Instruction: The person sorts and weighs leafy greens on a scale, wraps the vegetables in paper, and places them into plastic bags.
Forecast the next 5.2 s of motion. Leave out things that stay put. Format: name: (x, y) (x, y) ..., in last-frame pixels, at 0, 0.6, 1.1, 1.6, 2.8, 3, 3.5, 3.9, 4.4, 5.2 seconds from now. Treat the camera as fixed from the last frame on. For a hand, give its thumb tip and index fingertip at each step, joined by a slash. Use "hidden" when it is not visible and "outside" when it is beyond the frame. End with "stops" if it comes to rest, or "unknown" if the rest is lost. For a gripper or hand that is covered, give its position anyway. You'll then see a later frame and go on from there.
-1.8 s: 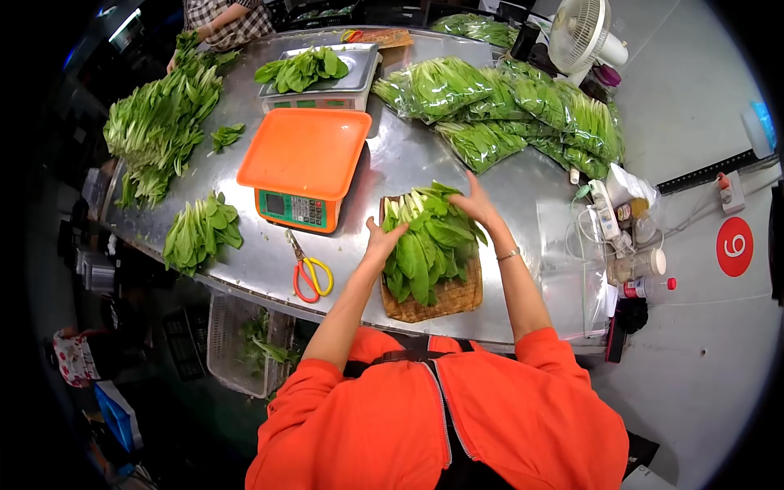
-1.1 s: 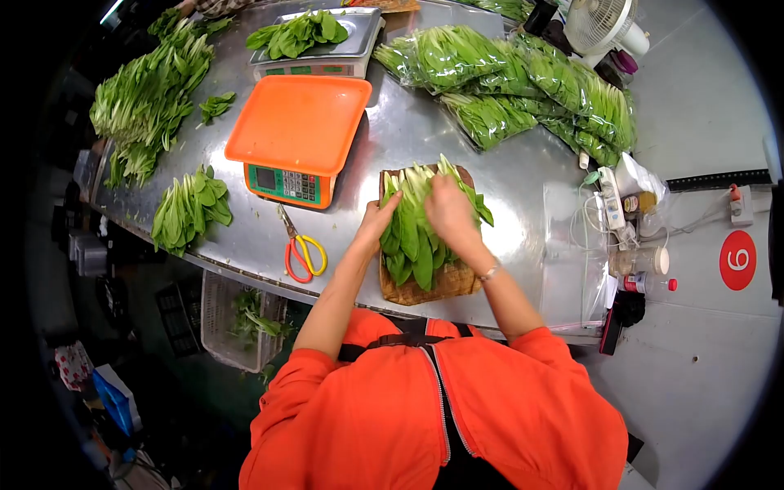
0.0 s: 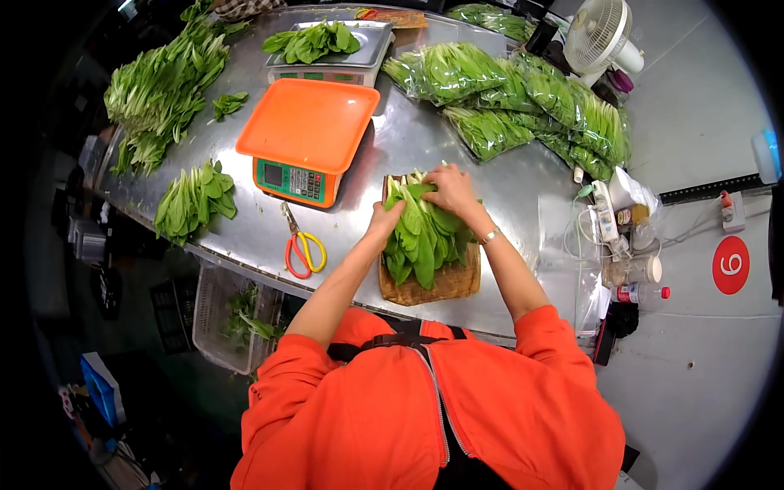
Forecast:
bunch of leafy greens: (424, 230) (429, 224) (430, 225) (426, 231) (448, 266) (472, 261) (585, 319) hidden hidden (598, 344)
brown paper wrapping sheet: (435, 265) (435, 265) (435, 265) (435, 265) (433, 260) (449, 250) (552, 323) (576, 373) (577, 377) (566, 357)
clear plastic bag: hidden hidden hidden hidden hidden hidden (608, 292) (608, 292) (613, 331) (634, 306)
left hand: (405, 203)/(387, 205) (412, 208)/(383, 207) (409, 210)/(380, 207) (425, 210)/(394, 202) (435, 243)/(423, 222) (453, 240)/(433, 209) (563, 308)/(559, 273) (558, 318)/(563, 303) (560, 323)/(565, 314) (594, 287)/(595, 283)
right hand: (425, 198)/(429, 182) (468, 150)/(474, 155) (451, 191)/(464, 191) (436, 206)/(445, 197) (437, 215)/(464, 196) (447, 219)/(474, 192) (580, 313)/(604, 293) (615, 372)/(617, 366) (614, 377)/(617, 370) (583, 350)/(606, 327)

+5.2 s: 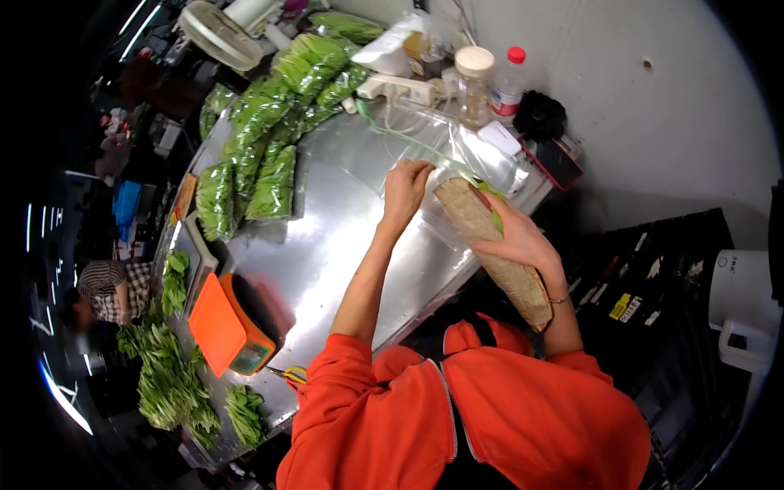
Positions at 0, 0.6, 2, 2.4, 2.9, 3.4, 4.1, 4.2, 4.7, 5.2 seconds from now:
bunch of leafy greens: (495, 214) (377, 270) (286, 287) (293, 308) (295, 310) (301, 300) (304, 298) (295, 308) (296, 299) (296, 290)
brown paper wrapping sheet: (495, 252) (403, 294) (311, 306) (326, 321) (315, 329) (316, 317) (325, 315) (317, 327) (321, 319) (331, 314)
clear plastic bag: (429, 171) (276, 264) (251, 310) (254, 329) (248, 323) (245, 345) (253, 335) (248, 341) (257, 319) (259, 305)
left hand: (430, 175)/(432, 169) (319, 263)/(317, 259) (278, 298)/(292, 279) (281, 312)/(303, 292) (281, 321)/(301, 296) (288, 318)/(309, 297) (298, 322)/(318, 304) (292, 318)/(303, 297) (300, 328)/(306, 322) (319, 319)/(301, 303)
right hand: (481, 244)/(483, 189) (373, 299)/(351, 255) (276, 323)/(262, 281) (297, 339)/(268, 303) (294, 346)/(269, 305) (300, 329)/(287, 286) (304, 320)/(290, 289) (295, 331)/(277, 297) (298, 309)/(283, 275) (304, 296)/(284, 266)

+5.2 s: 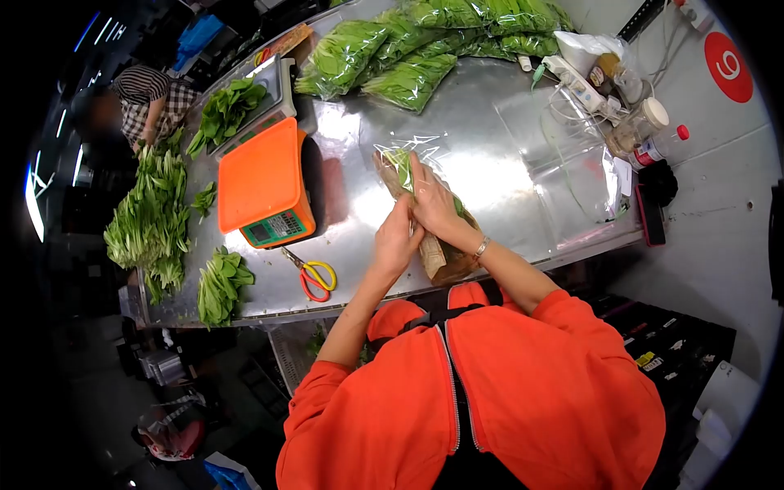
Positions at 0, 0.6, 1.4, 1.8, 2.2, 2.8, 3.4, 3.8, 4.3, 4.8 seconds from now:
bunch of leafy greens: (410, 181) (432, 190) (420, 157) (395, 177) (413, 142) (420, 127) (404, 148) (409, 162) (424, 175) (451, 208)
brown paper wrapping sheet: (429, 227) (440, 231) (428, 196) (432, 221) (422, 188) (420, 173) (408, 183) (417, 187) (432, 200) (454, 214)
clear plastic bag: (408, 165) (407, 169) (421, 164) (399, 181) (420, 162) (426, 156) (408, 170) (397, 176) (408, 182) (443, 211)
left hand: (419, 224)/(412, 197) (432, 194)/(429, 184) (411, 212)/(408, 204) (434, 204)/(432, 184) (397, 219)/(391, 205) (413, 222)/(410, 218) (426, 241)/(428, 249) (423, 211)/(410, 195) (422, 179)/(422, 169) (422, 221)/(378, 155)
right hand: (411, 193)/(418, 150) (407, 192)/(418, 155) (417, 173)/(428, 136) (404, 198)/(403, 162) (410, 166)/(418, 129) (416, 148)/(437, 110) (395, 152)/(406, 120) (380, 151)/(384, 128) (383, 163)/(383, 143) (385, 180)/(392, 170)

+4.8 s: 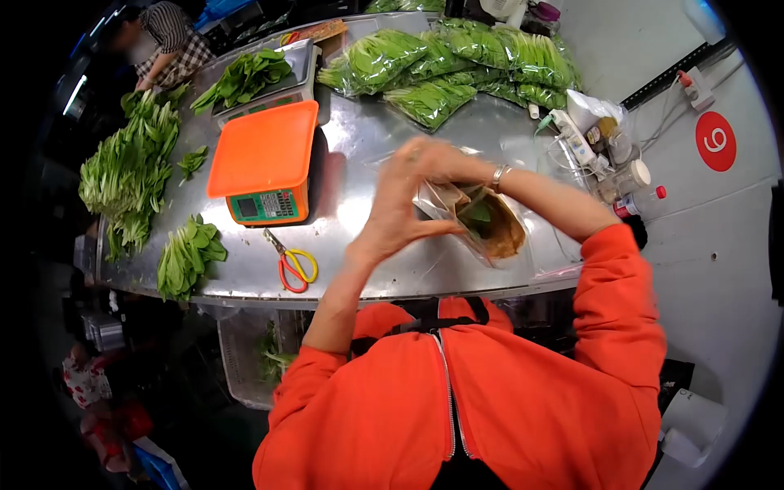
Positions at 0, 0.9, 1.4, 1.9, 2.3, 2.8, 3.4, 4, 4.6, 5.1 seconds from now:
bunch of leafy greens: (474, 213) (462, 202) (483, 206) (476, 201) (481, 243) (526, 246) (399, 161) (414, 166) (445, 148) (442, 93)
brown paper wrapping sheet: (475, 218) (489, 236) (508, 242) (492, 239) (473, 279) (521, 264) (445, 184) (441, 195) (440, 175) (428, 138)
clear plastic bag: (466, 214) (475, 219) (495, 221) (486, 219) (477, 259) (517, 253) (419, 171) (418, 178) (438, 166) (434, 110)
left hand: (451, 217)/(438, 145) (443, 224)/(435, 194) (449, 212)/(447, 185) (454, 206)/(469, 194) (456, 259)/(473, 249) (476, 215)/(480, 188) (441, 192)/(426, 141) (430, 199)/(435, 178) (392, 157)/(397, 146) (415, 149)/(394, 110)
right hand: (412, 177)/(417, 172) (439, 214)/(450, 186) (468, 206)/(466, 190) (491, 224)/(473, 193) (488, 298)/(493, 266) (484, 225)/(486, 221) (416, 163)/(409, 168) (467, 214)/(454, 177) (491, 176)/(476, 152) (479, 124)/(477, 120)

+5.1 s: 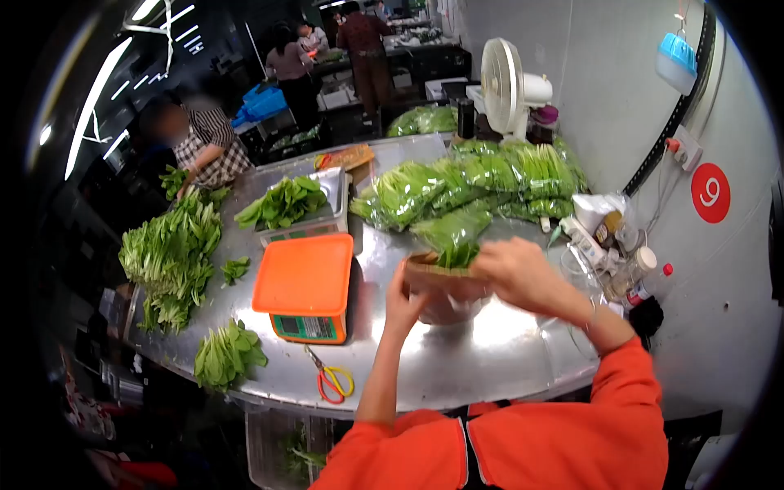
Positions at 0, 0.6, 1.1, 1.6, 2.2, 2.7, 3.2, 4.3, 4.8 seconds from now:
bunch of leafy greens: (456, 245) (453, 292) (445, 350) (472, 318) (464, 319) (452, 337) (448, 351) (409, 302) (409, 302)
brown paper wrapping sheet: (447, 282) (446, 314) (473, 262) (581, 244) (582, 271) stops
clear plastic bag: (450, 263) (446, 309) (444, 344) (465, 321) (464, 317) (451, 318) (454, 324) (423, 325) (421, 328)
left hand: (436, 294)/(418, 259) (429, 318)/(419, 283) (429, 319)/(420, 294) (439, 342)/(429, 329) (411, 339)/(410, 337) (391, 333)/(388, 331) (385, 337)/(389, 334) (401, 369)/(390, 359) (395, 382)/(399, 383)
right hand: (484, 278)/(482, 273) (486, 305)/(486, 301) (580, 241)/(570, 235) (579, 303)/(580, 291) (521, 277)/(521, 278) (514, 289)/(512, 292) (515, 297)/(507, 303) (481, 334)/(480, 328) (461, 350)/(458, 343)

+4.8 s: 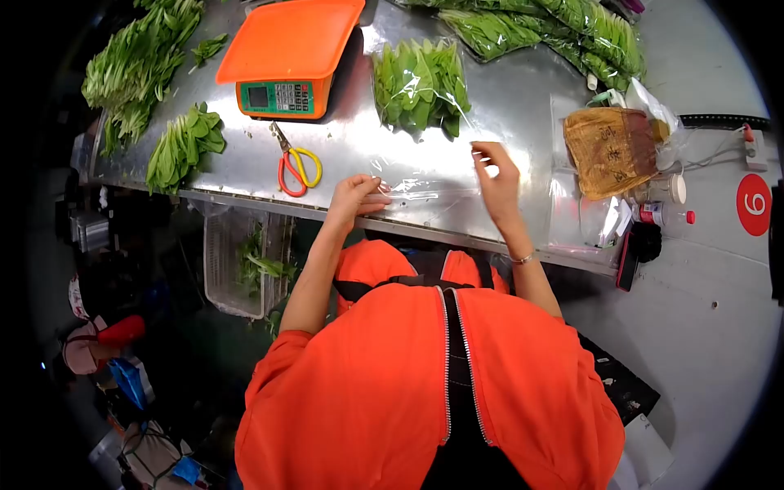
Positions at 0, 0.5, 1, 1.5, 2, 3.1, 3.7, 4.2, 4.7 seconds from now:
clear plastic bag: (424, 120) (420, 119) (422, 120) (418, 115) (416, 115) (412, 116) (414, 114) (424, 88) (424, 85)
left hand: (376, 177)/(380, 180) (371, 178)/(376, 188) (375, 176)/(376, 185) (372, 176)/(374, 185) (370, 176)/(372, 184) (329, 158)/(331, 141) (356, 133)/(360, 125) (365, 97)/(371, 100) (375, 59)/(380, 67)
right hand: (474, 157)/(474, 146) (378, 198)/(382, 191) (424, 228)/(428, 223) (374, 195)/(365, 176) (374, 193)/(370, 172) (472, 284)/(475, 280) (459, 158)/(460, 151) (486, 105)/(477, 104) (485, 65)/(471, 66)

